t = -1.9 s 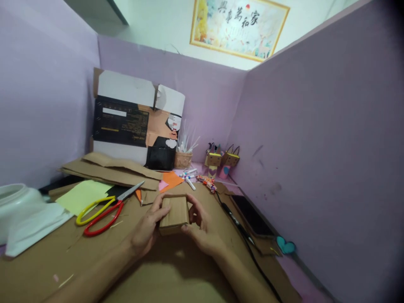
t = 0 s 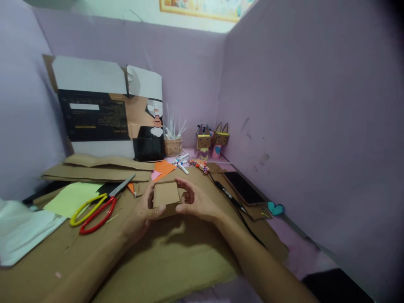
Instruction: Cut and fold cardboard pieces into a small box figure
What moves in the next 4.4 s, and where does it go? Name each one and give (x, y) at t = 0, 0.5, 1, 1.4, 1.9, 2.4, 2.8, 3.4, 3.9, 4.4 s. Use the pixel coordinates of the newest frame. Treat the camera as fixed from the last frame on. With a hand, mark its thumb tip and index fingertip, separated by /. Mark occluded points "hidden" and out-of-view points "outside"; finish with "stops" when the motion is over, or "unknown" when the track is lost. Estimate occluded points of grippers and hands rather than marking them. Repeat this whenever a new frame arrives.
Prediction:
small brown cardboard box: (167, 198) (166, 199) (166, 200) (167, 202) (168, 213) (168, 216) (168, 216) (166, 215) (165, 218) (165, 220)
left hand: (168, 204)/(166, 182) (169, 211)/(163, 182) (168, 211)/(166, 185) (168, 210)/(167, 187) (169, 234)/(161, 194) (166, 236)/(169, 209) (166, 237)/(169, 209) (167, 237)/(169, 207) (161, 235)/(166, 209) (156, 236)/(162, 211)
right hand: (174, 211)/(173, 179) (174, 207)/(175, 181) (173, 206)/(175, 183) (173, 205)/(175, 185) (172, 229)/(174, 198) (174, 232)/(179, 223) (174, 229)/(179, 222) (174, 224)/(178, 222) (176, 232)/(178, 220) (180, 233)/(177, 232)

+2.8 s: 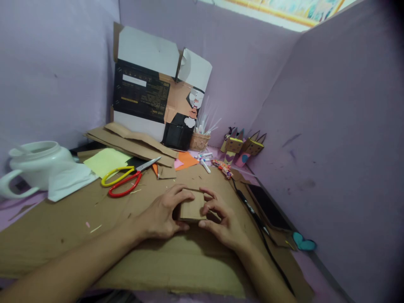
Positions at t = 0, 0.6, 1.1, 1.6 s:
right hand: (199, 222)/(204, 218) (200, 218)/(203, 217) (201, 226)/(207, 215) (205, 229)/(205, 228)

